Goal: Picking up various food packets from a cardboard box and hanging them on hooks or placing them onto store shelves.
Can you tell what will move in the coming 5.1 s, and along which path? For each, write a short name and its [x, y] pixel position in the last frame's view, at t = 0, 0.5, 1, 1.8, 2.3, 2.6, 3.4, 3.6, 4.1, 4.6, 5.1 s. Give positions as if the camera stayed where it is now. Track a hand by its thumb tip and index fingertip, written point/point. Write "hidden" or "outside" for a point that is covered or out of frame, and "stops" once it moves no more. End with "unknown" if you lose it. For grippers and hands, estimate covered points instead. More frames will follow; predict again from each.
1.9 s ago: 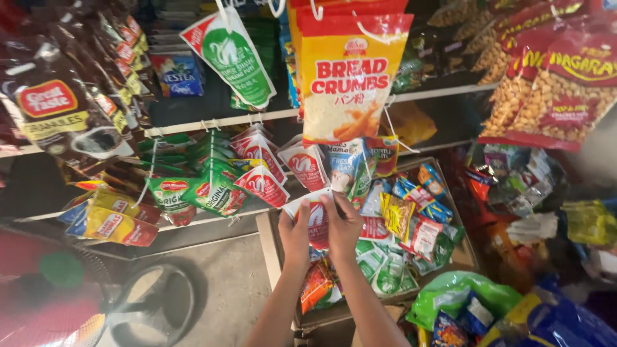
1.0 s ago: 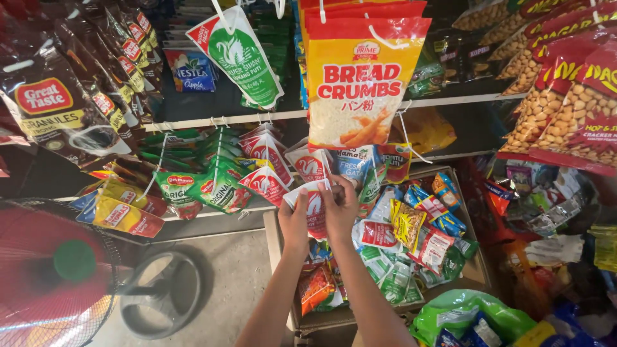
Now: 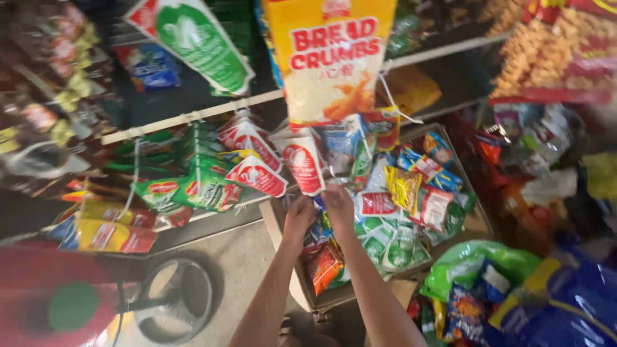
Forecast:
red and white soy sauce pouch: [376, 203] [376, 203] [376, 203] [376, 203] [349, 239] [328, 249] [292, 253] [297, 241] [300, 212] [301, 200] [296, 180]
left hand: [312, 204]/[315, 198] [340, 256]/[346, 255] [359, 241]/[363, 238] [360, 223]/[355, 221] [335, 261]/[330, 258] [311, 262]/[302, 248] [289, 257]/[289, 242] [294, 244]/[291, 232] [299, 218]/[293, 202] [300, 205]/[291, 193] [295, 182]/[286, 170]
right hand: [323, 194]/[326, 189] [346, 263]/[342, 255] [373, 244]/[371, 239] [380, 232]/[373, 230] [369, 231]/[359, 227] [350, 234]/[335, 234] [308, 220]/[303, 217] [310, 208]/[312, 202] [307, 176]/[311, 170] [310, 166]/[314, 158] [298, 149]/[299, 137]

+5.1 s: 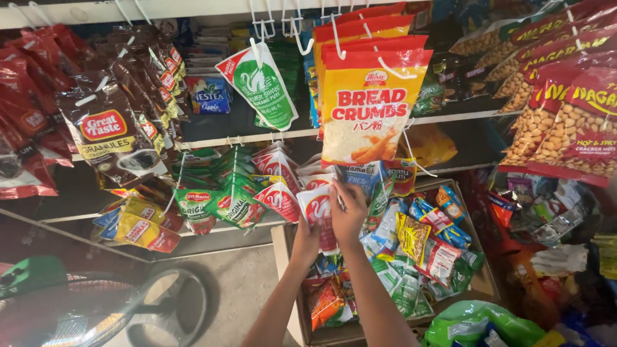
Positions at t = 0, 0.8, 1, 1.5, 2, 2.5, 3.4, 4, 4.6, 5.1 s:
red and white soy sauce pouch: [321, 217] [325, 189] [326, 197] stops
orange snack packet: [326, 304] [326, 304] [326, 304] [326, 304] [331, 308] [310, 248] stops
red and yellow Datu Puti pouch: hidden hidden hidden [360, 287] [360, 287] [354, 291] [348, 290] [322, 296] [273, 270] [269, 268]
left hand: [320, 219]/[313, 206] [322, 234]/[326, 222] [331, 260]/[338, 251] [342, 334]/[349, 331] [320, 307]/[336, 312] [327, 295]/[329, 293] [336, 300]/[343, 307] [312, 288]/[322, 287] [260, 274]/[248, 251] [256, 279]/[244, 250]
right hand: [331, 190]/[334, 180] [333, 202]/[344, 181] [345, 239]/[357, 221] [348, 321]/[353, 307] [353, 311]/[363, 301] [356, 309]/[359, 302] [356, 316]/[352, 309] [332, 315]/[331, 303] [283, 290]/[287, 277] [278, 285]/[280, 278]

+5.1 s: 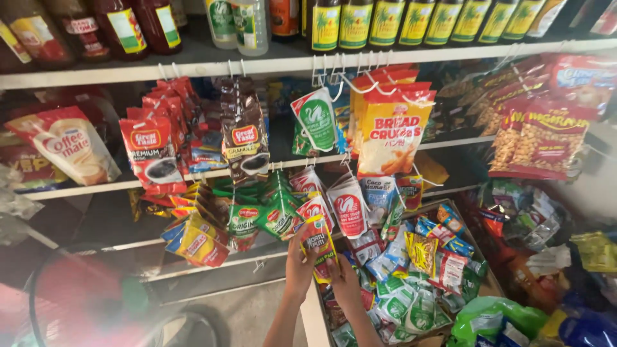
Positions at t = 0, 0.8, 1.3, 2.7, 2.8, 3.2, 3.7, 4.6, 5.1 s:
red and yellow Datu Puti pouch: [319, 249] [321, 247] [321, 244] [314, 209] [313, 208] [318, 208] [314, 204] [316, 212] [316, 212]
left hand: [316, 248]/[307, 225] [319, 246]/[308, 222] [320, 243]/[311, 218] [321, 226]/[308, 199] [322, 232]/[310, 205] [318, 217]/[316, 189] [319, 217]/[317, 190] [343, 265]/[343, 249] [375, 332]/[376, 317]
right hand: [328, 261]/[326, 259] [330, 260]/[329, 254] [329, 256]/[328, 251] [321, 215]/[319, 214] [323, 215]/[321, 215] [327, 225]/[329, 219] [321, 218]/[324, 187] [351, 254]/[347, 242] [397, 330]/[394, 314]

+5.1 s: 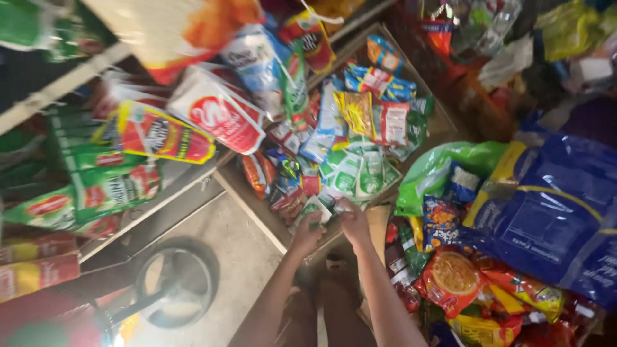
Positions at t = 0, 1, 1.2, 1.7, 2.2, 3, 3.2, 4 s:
green and white vinegar pouch: [370, 172] [357, 172] [343, 183] [339, 187] [339, 187] [339, 187] [339, 187] hidden
green and white vinegar pouch: [347, 173] [347, 173] [330, 187] [292, 197] [288, 189] stops
red and yellow Datu Puti pouch: hidden hidden hidden [359, 183] [345, 188] [298, 208] [298, 207] hidden
left hand: [323, 228]/[321, 212] [321, 193]/[316, 189] [310, 196]/[303, 190] [288, 206]/[289, 190] [307, 200]/[305, 190] [303, 204]/[287, 193] [303, 203]/[290, 194] [276, 187]/[291, 182]
right hand: [344, 216]/[339, 200] [347, 171]/[372, 158] [341, 175]/[350, 169] [302, 211]/[301, 208] [342, 189]/[347, 179] [331, 188]/[357, 170] [327, 191]/[358, 170] [301, 216]/[302, 198]

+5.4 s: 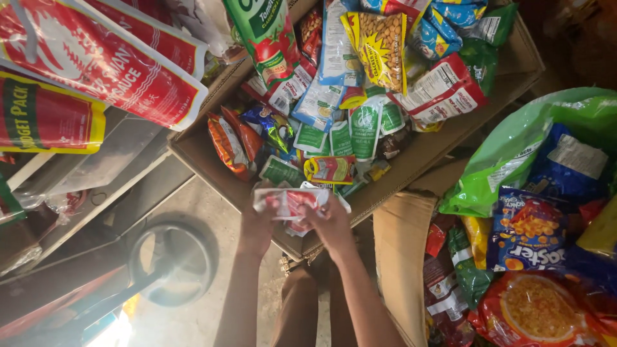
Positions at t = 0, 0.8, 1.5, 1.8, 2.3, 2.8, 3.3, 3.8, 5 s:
red and yellow Datu Puti pouch: [329, 170] [329, 170] [329, 170] [343, 150] [355, 96] [356, 106] [306, 184] [238, 253] outside
red and white soy sauce pouch: [287, 202] [305, 206] [314, 192] [317, 194] [322, 202] stops
left hand: [272, 199]/[270, 184] [305, 214]/[292, 202] [318, 213]/[297, 184] [321, 206]/[302, 181] [338, 129]/[340, 124] [320, 131]/[331, 125] [300, 166]/[304, 159] [249, 208]/[254, 200] outside
right hand: [302, 208]/[309, 189] [312, 184]/[313, 183] [317, 185]/[332, 162] [338, 153]/[340, 147] [348, 109]/[347, 88] [350, 116]/[347, 111] [309, 214]/[322, 196] [264, 234]/[260, 221] [19, 271]/outside

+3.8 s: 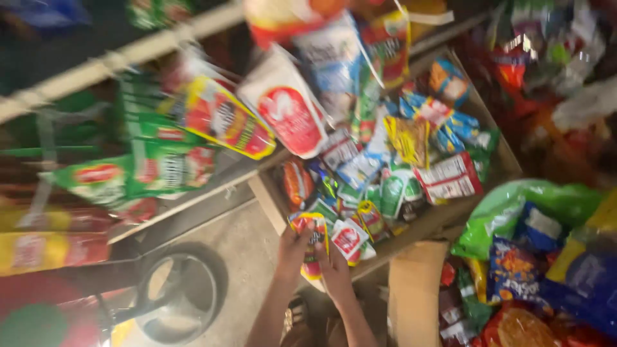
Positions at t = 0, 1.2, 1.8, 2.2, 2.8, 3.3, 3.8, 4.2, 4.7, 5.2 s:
red and yellow Datu Puti pouch: [311, 246] [223, 219] [231, 177] [226, 135] stops
red and white soy sauce pouch: [348, 240] [348, 240] [348, 240] [348, 240] [341, 244] [342, 241] [333, 247] [327, 263] [316, 253] [263, 247]
left hand: [311, 223]/[313, 220] [215, 190]/[207, 163] [234, 183]/[220, 152] [267, 195]/[246, 161] [328, 258]/[329, 241] [341, 263]/[326, 242] [334, 264]/[328, 247] [334, 287]/[327, 257] [294, 285]/[289, 255] [275, 302]/[261, 267]
right hand: [316, 246]/[311, 238] [241, 203]/[232, 166] [243, 177]/[228, 139] [244, 154]/[224, 116] [348, 260]/[345, 238] [350, 276]/[346, 253] [345, 266]/[338, 259] [336, 249]/[322, 250] [324, 243]/[312, 243] [260, 233]/[257, 232]

